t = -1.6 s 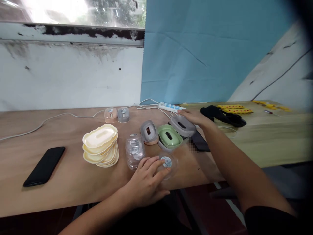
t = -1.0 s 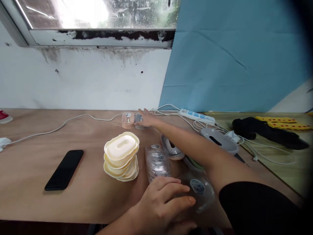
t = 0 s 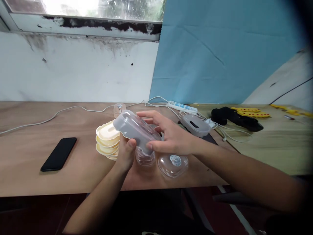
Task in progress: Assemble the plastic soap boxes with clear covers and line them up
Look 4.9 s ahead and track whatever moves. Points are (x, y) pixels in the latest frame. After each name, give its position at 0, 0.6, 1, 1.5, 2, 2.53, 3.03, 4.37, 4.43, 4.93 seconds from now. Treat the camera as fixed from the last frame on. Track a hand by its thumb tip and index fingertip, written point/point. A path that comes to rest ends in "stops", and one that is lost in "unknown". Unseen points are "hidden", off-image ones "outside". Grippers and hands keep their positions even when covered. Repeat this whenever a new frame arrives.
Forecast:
large grey slotted soap tray: (134, 133) (133, 123) (133, 125) (133, 125) (144, 128) (164, 135) hidden (194, 122) stops
large clear cover with sticker: (140, 125) (175, 117) (161, 124) (173, 116) (173, 160) stops
cream soap box base: (125, 136) (121, 127) (122, 128) (124, 127) (133, 128) (155, 136) (149, 133) (148, 129) (150, 129) (142, 120)
left hand: (132, 139)/(133, 120) (135, 134)/(128, 113) (137, 135)/(127, 116) (139, 138)/(126, 115) (149, 139)/(135, 114) (167, 157)/(154, 119) (161, 148)/(150, 118) (140, 121)/(153, 120) (141, 120)/(155, 120) (137, 151)/(138, 136)
right hand: (146, 147)/(136, 114) (178, 114)/(173, 106) (162, 125)/(160, 120) (184, 123)/(183, 111) (177, 165)/(171, 155) (168, 166)/(172, 133) unknown

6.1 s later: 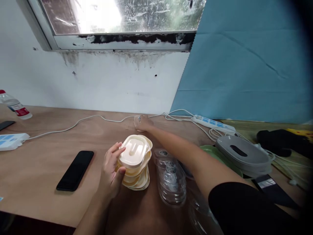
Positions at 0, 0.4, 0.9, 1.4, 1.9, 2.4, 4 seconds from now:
large pink slotted soap tray: (139, 123) (163, 113) (198, 180) (175, 163) (193, 171) hidden (237, 175)
large clear cover with sticker: (139, 119) (166, 108) (205, 164) (214, 203) (209, 200) stops
left hand: (124, 168)/(125, 149) (124, 197)/(115, 172) (208, 202)/(185, 158) (187, 187)/(169, 157) (217, 201)/(189, 160) (234, 223)/(194, 159) (210, 195)/(181, 156)
right hand: (133, 127)/(138, 119) (164, 120)/(166, 103) outside/(215, 155) outside/(220, 200) (232, 225)/(225, 189) unknown

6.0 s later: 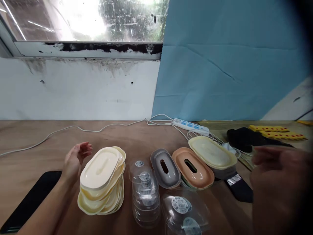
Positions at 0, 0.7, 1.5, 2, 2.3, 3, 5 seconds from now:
cream soap box base: (100, 168) (100, 168) (100, 168) (147, 135) (144, 137) (137, 142) (134, 146)
large cream soap box base: (212, 152) (212, 152) (212, 152) (212, 152) (212, 152) (212, 152) (167, 141)
cream soap box base: hidden hidden (134, 143) (121, 138) (120, 143) (112, 150) hidden
left hand: (81, 143)/(88, 144) (91, 151)/(113, 151) (131, 148)/(133, 149) (120, 139)/(115, 142) (117, 148)/(115, 144) (114, 155)/(107, 157) (130, 161)/(132, 149)

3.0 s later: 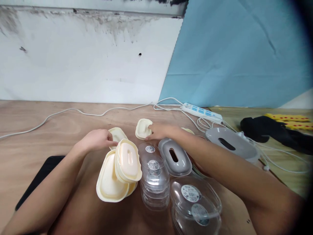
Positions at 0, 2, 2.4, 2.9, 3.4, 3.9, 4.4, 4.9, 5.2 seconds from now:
cream soap box base: (144, 129) (141, 133) stops
large cream soap box base: (188, 131) (179, 127) (169, 119) stops
small grey slotted soap tray: (175, 156) (175, 156) (175, 156) (175, 156) (175, 155) (178, 142) (139, 115) (142, 111) (148, 113)
cream soap box base: (117, 137) hidden (110, 148) stops
left hand: (119, 142)/(112, 144) (137, 147)/(138, 135) (138, 149)/(139, 126) (138, 149)/(139, 125) (138, 149)/(139, 126) (139, 141)/(136, 121) (125, 113)/(137, 113) (143, 127)/(142, 116) (136, 139)/(141, 130)
right hand: (145, 140)/(150, 132) (169, 131)/(168, 122) (166, 148)/(158, 134) (171, 153)/(162, 136) (174, 141)/(174, 140) (176, 124)/(173, 125) (145, 122)/(140, 116) (137, 120)/(145, 104) (142, 116)/(151, 103)

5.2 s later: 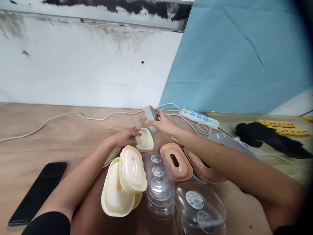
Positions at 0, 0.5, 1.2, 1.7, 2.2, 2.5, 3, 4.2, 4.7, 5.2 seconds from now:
cream soap box base: (144, 140) (138, 131) (138, 135) (140, 136) (140, 133) stops
small grey slotted soap tray: (151, 118) (144, 124) (139, 126) (140, 128) stops
small clear cover with sticker: (156, 164) (156, 164) (156, 164) (156, 164) (156, 164) (156, 164) (156, 164) (137, 118) (141, 125) (141, 127)
left hand: (139, 145)/(143, 135) (139, 136)/(138, 130) (136, 133)/(131, 119) (134, 137)/(133, 123) stops
right hand: (146, 122)/(153, 108) (147, 136)/(142, 115) (143, 139)/(137, 118) (147, 140)/(140, 120) (147, 142)/(139, 122) (145, 142)/(140, 122) (163, 185)/(140, 151) (148, 129)/(136, 121) (144, 137)/(137, 118) (150, 137)/(138, 120)

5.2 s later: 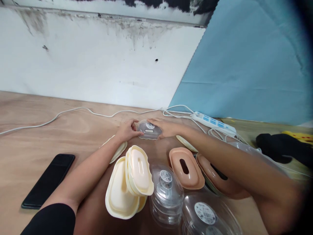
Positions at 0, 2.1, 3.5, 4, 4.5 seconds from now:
cream soap box base: (149, 133) (155, 122) stops
small grey slotted soap tray: (149, 130) (155, 120) stops
small clear cover with sticker: (149, 127) (155, 117) stops
cream soap box base: (140, 169) (142, 169) (152, 136) (154, 140) (151, 140)
small pink slotted soap tray: (186, 168) (186, 168) (186, 168) (189, 170) (174, 136)
left hand: (143, 134)/(139, 123) (140, 129)/(140, 125) (144, 137)/(147, 136) (148, 148)/(149, 143) (145, 129)/(148, 126)
right hand: (158, 139)/(146, 120) (139, 153)/(133, 153) (169, 141)/(165, 129) (177, 152)/(166, 150) (177, 120)/(167, 117)

